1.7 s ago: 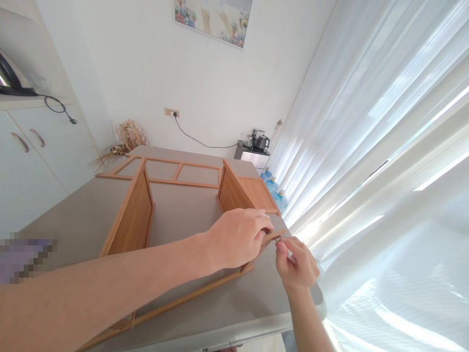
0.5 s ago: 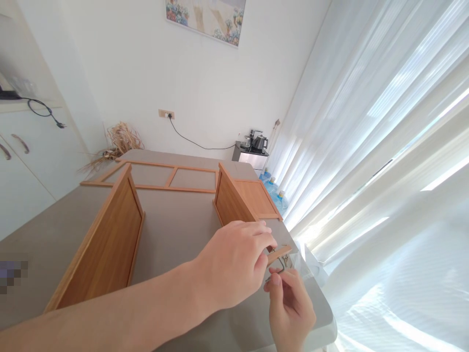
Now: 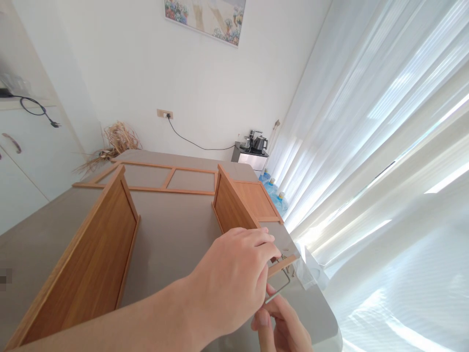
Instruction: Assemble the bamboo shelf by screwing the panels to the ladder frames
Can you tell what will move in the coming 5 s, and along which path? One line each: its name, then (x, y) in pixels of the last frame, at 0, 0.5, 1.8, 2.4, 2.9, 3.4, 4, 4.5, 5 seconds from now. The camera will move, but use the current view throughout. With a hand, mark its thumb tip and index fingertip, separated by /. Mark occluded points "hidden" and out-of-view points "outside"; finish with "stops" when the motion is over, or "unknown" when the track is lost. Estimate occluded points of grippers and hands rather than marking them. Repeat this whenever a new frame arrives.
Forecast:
metal hex key: (281, 288) (281, 287) (288, 277) (286, 276) (283, 285) (290, 280) (300, 272) (292, 272) (292, 273)
right hand: (262, 307)/(263, 293) (272, 287)/(273, 303) (285, 286)/(287, 275) (287, 282)/(283, 277) (267, 299)/(262, 297) unknown

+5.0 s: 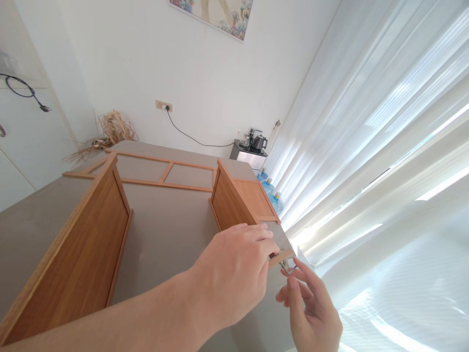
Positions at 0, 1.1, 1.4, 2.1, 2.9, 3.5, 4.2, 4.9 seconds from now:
metal hex key: (290, 271) (282, 274) (281, 278) (282, 280) (297, 266) (292, 268) (285, 271) (280, 277)
right hand: (293, 277)/(293, 262) (278, 287)/(276, 279) (275, 289)/(270, 284) (270, 302)/(273, 282) (298, 279)/(301, 261) (291, 277)/(296, 262) (283, 285)/(284, 274) (273, 289)/(270, 281)

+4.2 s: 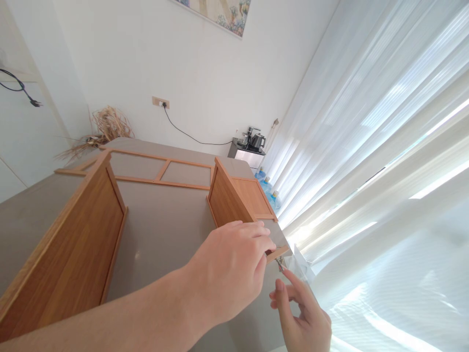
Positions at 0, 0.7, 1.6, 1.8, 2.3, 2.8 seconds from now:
metal hex key: (281, 268) (276, 274) stops
right hand: (279, 281)/(280, 271) (269, 285)/(266, 278) (268, 284)/(262, 282) (267, 284)/(262, 283) (263, 287)/(259, 286) (263, 284)/(259, 285)

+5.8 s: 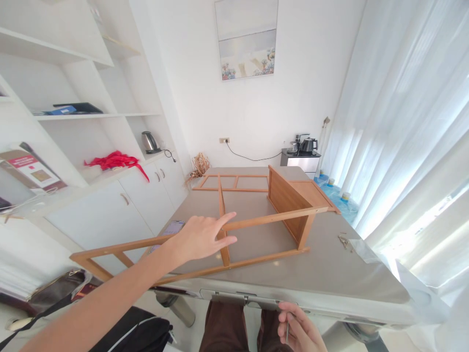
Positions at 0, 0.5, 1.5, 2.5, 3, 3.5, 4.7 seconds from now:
bamboo ladder frame with two attached panels: (227, 233) (229, 213) (240, 203) (235, 205) (241, 204) (229, 206) (230, 204)
metal hex key: (287, 330) (305, 323) hidden hidden hidden hidden hidden
left hand: (233, 239)/(231, 215) (227, 187)/(222, 191) (227, 156)/(217, 158) (237, 170)/(226, 172) unknown
right hand: (288, 312)/(279, 309) (307, 312)/(297, 303) (353, 238)/(376, 268) (334, 255)/(351, 248) (335, 217)/(332, 198) (336, 216)/(336, 198) (341, 217)/(332, 200)

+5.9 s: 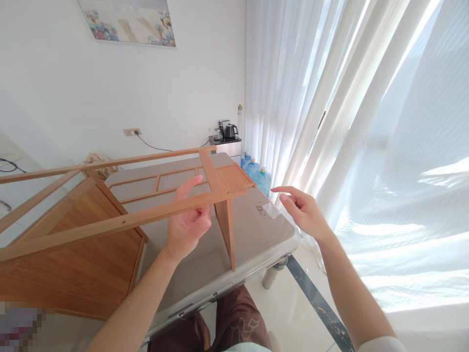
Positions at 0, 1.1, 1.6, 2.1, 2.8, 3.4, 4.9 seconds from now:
small brass-colored screw: hidden hidden hidden (226, 267) (204, 279) (180, 282) (158, 337)
left hand: (209, 217)/(201, 178) (219, 253)/(223, 264) (199, 248)/(209, 262) (217, 275)/(222, 260) (190, 284)/(198, 279) (178, 286)/(182, 283) (146, 341)/(165, 330)
right hand: (281, 194)/(273, 192) (253, 220)/(256, 216) (248, 227)/(251, 222) (236, 271)/(231, 270) (212, 286)/(206, 274) (185, 289)/(185, 289) (188, 326)/(159, 341)

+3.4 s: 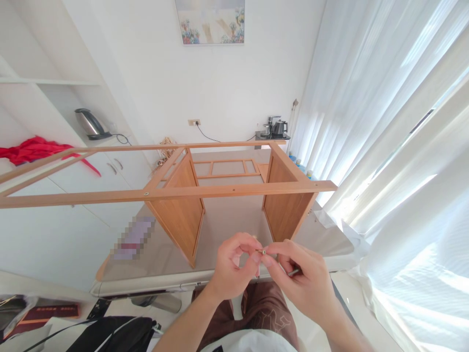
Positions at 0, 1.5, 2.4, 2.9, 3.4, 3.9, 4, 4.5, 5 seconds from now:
metal hex key: hidden (263, 284) (267, 279) (261, 270) (255, 258) (256, 264) (255, 267) (260, 276) (323, 270)
small brass-colored screw: (261, 251) (253, 283) (260, 279) (257, 270) (249, 259) (247, 264) (247, 265) (254, 276) (312, 266)
left hand: (259, 253)/(260, 253) (248, 282)/(253, 282) (255, 281)/(256, 279) (253, 269)/(253, 270) (244, 261)/(247, 261) (241, 266)/(244, 264) (241, 268)/(243, 265) (251, 281)/(252, 278) (310, 266)/(306, 268)
right hand: (267, 258)/(267, 258) (272, 287)/(265, 285) (276, 282)/(267, 280) (267, 272)/(263, 269) (261, 264)/(257, 260) (257, 269)/(252, 265) (257, 272)/(250, 267) (269, 276)/(258, 272) (322, 268)/(314, 257)

